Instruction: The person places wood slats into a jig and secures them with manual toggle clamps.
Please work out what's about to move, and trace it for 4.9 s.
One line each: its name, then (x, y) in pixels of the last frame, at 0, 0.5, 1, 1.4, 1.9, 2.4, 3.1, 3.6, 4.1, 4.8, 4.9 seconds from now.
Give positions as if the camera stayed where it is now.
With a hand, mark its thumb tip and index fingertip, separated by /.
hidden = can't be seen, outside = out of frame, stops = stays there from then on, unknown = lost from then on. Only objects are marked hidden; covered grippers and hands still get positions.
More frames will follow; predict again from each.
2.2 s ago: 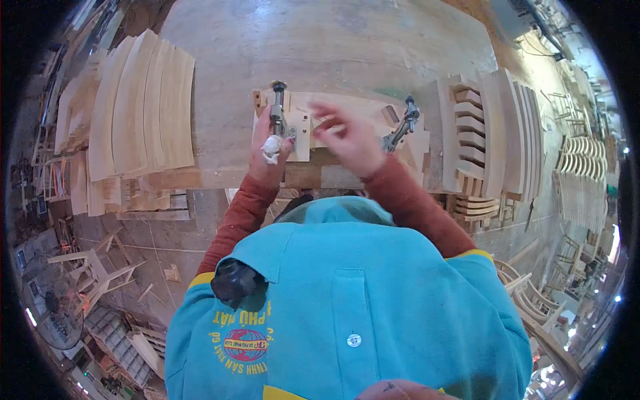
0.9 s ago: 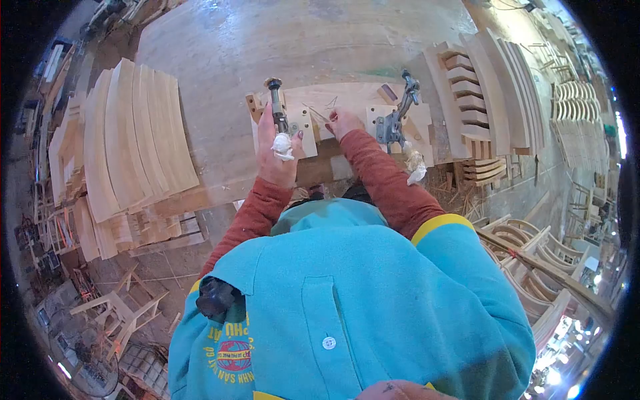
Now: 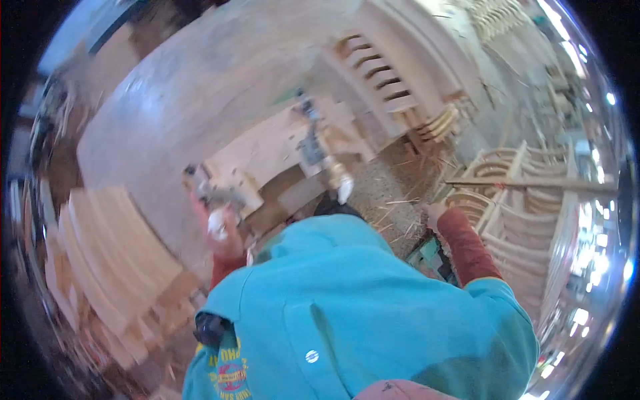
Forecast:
wooden jig with two white-wrapped toggle clamp handles: (275, 165) (274, 156) (274, 156) (274, 156) (274, 156) (263, 157) (261, 161) (256, 162) (266, 162) (267, 159) (254, 162)
curved wood slat: (412, 55) (417, 45) (408, 40) (365, 15) (257, 108) (250, 96) (253, 140) (254, 143) (257, 137) (231, 136) (226, 142)
left hand: (226, 210)/(196, 196) (210, 213)/(183, 196) (166, 239)/(134, 221) (157, 128)/(150, 90) (252, 72)/(256, 88) (240, 84)/(235, 93) (257, 117)/(250, 127) (252, 126)/(246, 136) (251, 124)/(246, 134) (180, 186)/(187, 185) (210, 215)/(221, 210)
right hand: (421, 213)/(419, 205) (451, 78)/(455, 66) (438, 65)/(442, 56) (448, 53)/(445, 41) (340, 70)/(320, 57) (324, 166)/(326, 150) (326, 159)/(321, 154) (330, 164)/(326, 153) (317, 173)/(323, 152) (318, 171)/(319, 165) (315, 171)/(316, 165)

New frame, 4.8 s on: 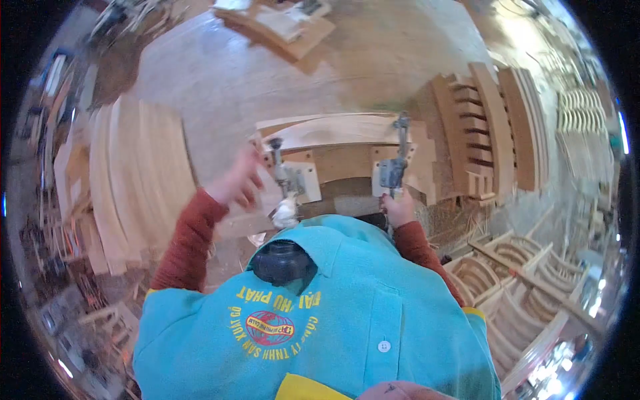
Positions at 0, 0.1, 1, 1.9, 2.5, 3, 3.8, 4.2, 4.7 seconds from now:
wooden jig with two white-wrapped toggle clamp handles: (345, 160) (338, 162) (337, 162) (345, 101) (360, 21) stops
wooden jig with a red-and-black toggle clamp handle: (277, 25) (277, 25) (277, 25) (277, 25) (216, 40) (216, 119) (293, 175) (353, 169) (340, 163)
curved wood slat: (335, 130) (328, 134) (326, 131) (323, 78) (341, 17) stops
curved wood slat: (258, 29) (258, 29) (258, 29) (258, 29) (187, 45) (182, 127) (267, 163) (354, 141) (226, 111)
left hand: (260, 154)/(264, 153) (278, 197)/(286, 193) (311, 199)/(286, 181) (277, 2)/outside (254, 20)/(246, 24) (264, 146)/(249, 143) (271, 267)/(262, 260) (296, 146)/(291, 118) (223, 144)/(203, 110)
right hand: (385, 195)/(389, 189) (385, 195)/(388, 189) (382, 193)/(389, 184) (413, 93)/(427, 75) (438, 178)/(446, 162) (342, 148)/(356, 108) (362, 180)/(367, 185) (414, 215)/(419, 221) (413, 212)/(418, 219)

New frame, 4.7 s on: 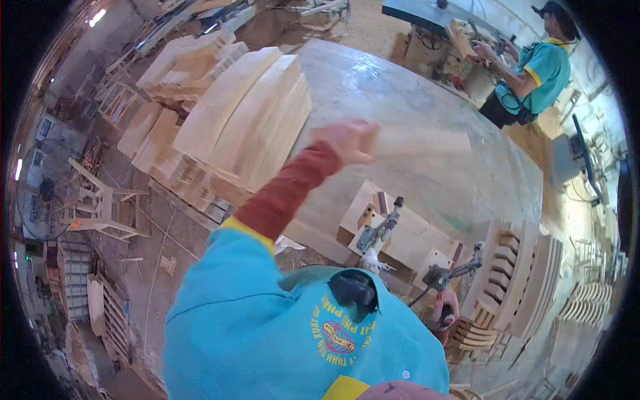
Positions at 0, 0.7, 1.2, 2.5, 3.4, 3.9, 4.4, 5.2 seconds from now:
wooden jig with a red-and-black toggle clamp handle: (405, 237) (409, 239) (422, 251) (422, 251) (415, 249) (417, 252) stops
curved wood slat: (392, 143) (237, 96) (260, 91) stops
curved wood slat: (520, 275) (520, 275) hidden (462, 205) (433, 194) (418, 225) (421, 225) (425, 226)
thin strip of scrap wood: hidden hidden hidden (511, 290) (409, 306) hidden hidden hidden
left hand: (369, 160)/(375, 128) (251, 113)/(238, 98) (247, 102)/(234, 79) (493, 223)/(494, 241) (441, 185)/(437, 180) (424, 213)/(425, 216) (422, 213)/(423, 213) (421, 209)/(422, 210)
right hand: (441, 296)/(441, 303) (446, 315)/(452, 303) (506, 304)/(524, 303) (499, 300)/(492, 295) (445, 315)/(453, 306) (448, 310)/(450, 303) (451, 307)/(447, 305) (450, 309)/(442, 311)

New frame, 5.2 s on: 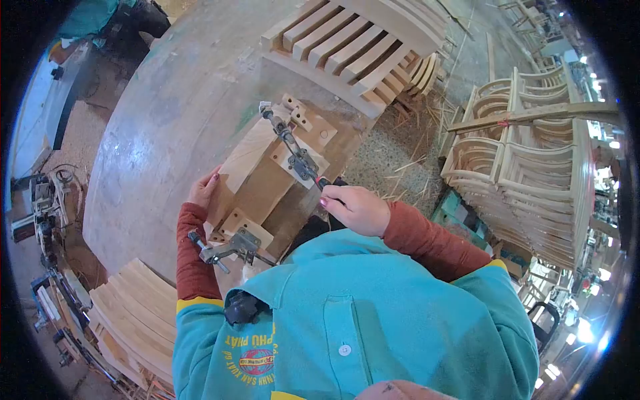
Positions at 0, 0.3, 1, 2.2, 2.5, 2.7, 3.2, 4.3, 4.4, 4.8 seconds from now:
wooden jig with a red-and-black toggle clamp handle: (265, 187) (265, 185) (265, 184) (270, 185) (264, 188) (257, 194) (261, 188) (210, 177) (197, 173) (173, 95)
curved wood slat: (242, 162) (243, 159) (242, 160) (235, 156) (222, 181) (221, 188) (227, 180) (177, 173) (162, 170) (143, 91)
left hand: (217, 176)/(221, 168) (217, 175)/(222, 168) (220, 171)/(225, 162) (213, 170)/(217, 160) (163, 241)/(172, 231) (245, 271)/(226, 256) (274, 260)/(248, 252) (223, 232)/(208, 238) (214, 220)/(207, 225) (178, 136)/(176, 135)
right hand: (325, 204)/(329, 206) (326, 203)/(329, 205) (324, 199)/(320, 177) (315, 195)/(315, 171) (313, 193)/(314, 186) (315, 192)/(314, 188) (311, 191)/(311, 186) (242, 156)/(241, 142) (211, 142)/(209, 120) (190, 48)/(183, 43)

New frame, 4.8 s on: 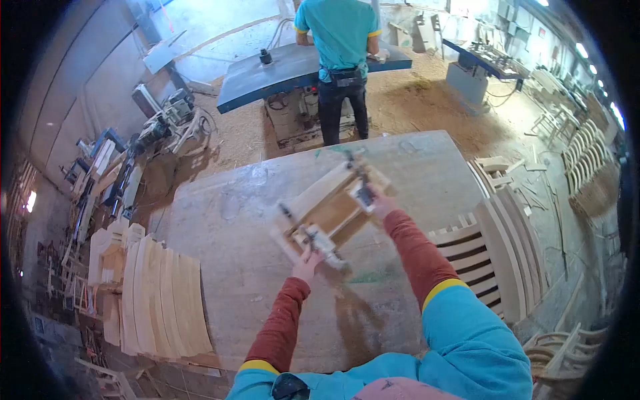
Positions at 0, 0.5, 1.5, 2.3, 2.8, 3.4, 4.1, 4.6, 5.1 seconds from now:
wooden jig with a red-and-black toggle clamp handle: (332, 212) (400, 179) stops
curved wood slat: (318, 192) (398, 156) (400, 162) stops
left hand: (315, 256)/(313, 249) (290, 375)/(294, 378) (202, 353)/(224, 301) (248, 307)/(265, 286) (232, 245)/(242, 235) (173, 222)/(169, 218) (161, 226)/(164, 228) (139, 233)/(146, 229) (128, 247)/(131, 240)
right hand: (372, 199)/(370, 188) (441, 181)/(443, 165) (307, 378)/(281, 372) (322, 388)/(322, 384) (295, 352)/(295, 333) outside outside/(172, 398) outside outside

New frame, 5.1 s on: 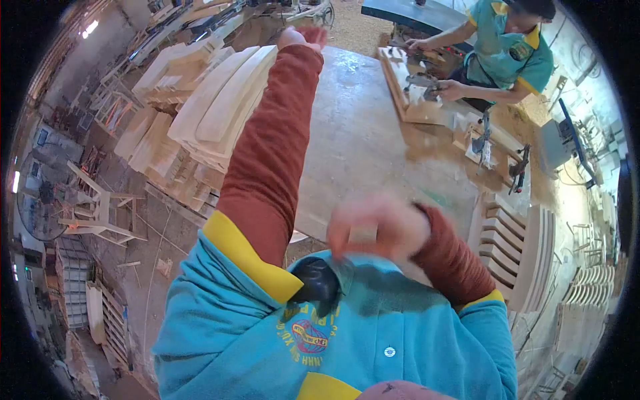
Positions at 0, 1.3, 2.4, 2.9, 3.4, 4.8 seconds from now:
wooden jig with two white-wrapped toggle clamp handles: (422, 88) (422, 88) (391, 117) (393, 135) (392, 161) (397, 202)
curved wood slat: (396, 82) hidden (369, 106) (378, 115) (382, 135) (404, 176)
left hand: (294, 25)/(304, 22) (415, 57)/(432, 63) (436, 123)/(434, 114) (402, 170)/(402, 160) (356, 181)/(353, 166) (360, 201)/(370, 189)
right hand: (346, 245)/(341, 240) (371, 187)/(370, 172) (440, 180)/(457, 164) (463, 170)/(479, 161) (438, 160)/(431, 161) (414, 259)/(414, 255)

